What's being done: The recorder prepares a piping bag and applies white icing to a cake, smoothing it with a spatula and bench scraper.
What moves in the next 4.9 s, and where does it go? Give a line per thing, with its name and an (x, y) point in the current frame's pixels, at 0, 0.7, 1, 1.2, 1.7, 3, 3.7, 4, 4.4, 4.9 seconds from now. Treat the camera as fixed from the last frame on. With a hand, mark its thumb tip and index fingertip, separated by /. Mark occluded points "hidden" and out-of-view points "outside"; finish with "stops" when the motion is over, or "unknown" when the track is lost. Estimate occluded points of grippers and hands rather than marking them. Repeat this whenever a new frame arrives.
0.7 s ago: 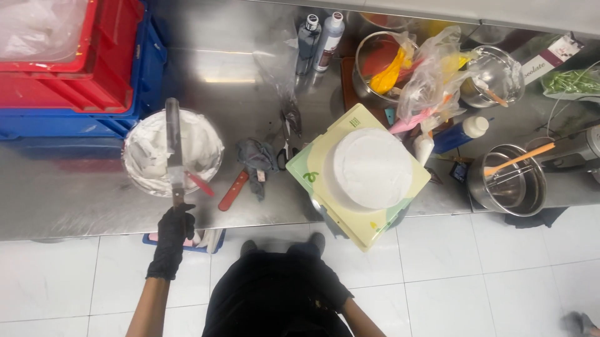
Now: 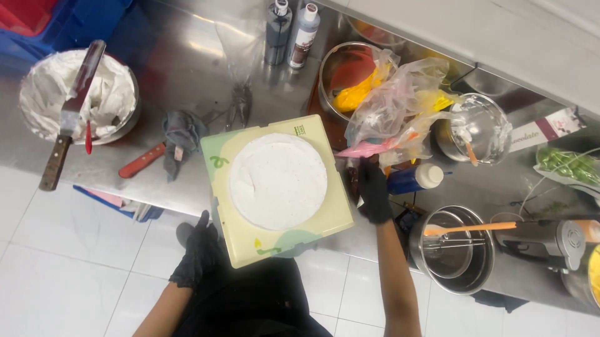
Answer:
teal comb scraper with dark patterned patch: hidden hidden hidden hidden hidden (390, 256) (402, 275) (376, 245) (375, 250) (400, 266)
plain teal toothed scraper: hidden hidden hidden hidden hidden hidden (470, 310) (404, 273) (400, 229) (400, 229)
left hand: (205, 213)/(230, 217) (212, 226)/(235, 228) (226, 228)/(236, 224) (224, 231)/(233, 224) (233, 231)/(237, 229) (334, 293)/(340, 267) (384, 271)/(384, 273) (365, 253)/(364, 251) (361, 256)/(358, 251) (348, 232)/(346, 225)
right hand: (360, 167)/(361, 162) (337, 139)/(348, 131) (338, 147)/(348, 139) (342, 149)/(350, 142) (344, 155)/(350, 145) (417, 246)/(414, 235) (436, 290)/(435, 285) (389, 261)/(389, 250) (401, 256)/(400, 240) (407, 277)/(410, 272)

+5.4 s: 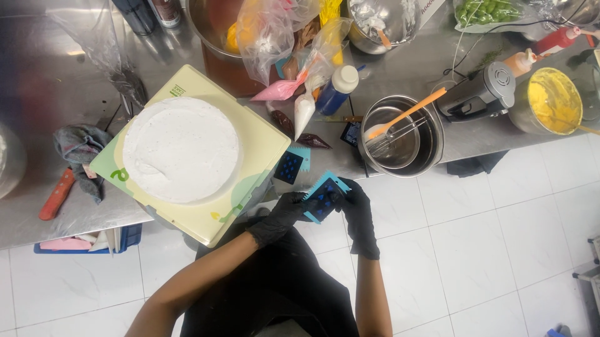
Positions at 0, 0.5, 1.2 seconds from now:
left hand: (312, 200)/(314, 196) (309, 199)/(312, 194) (302, 204)/(313, 209)
right hand: (335, 194)/(337, 182) (329, 194)/(327, 193) (314, 198)/(305, 185)

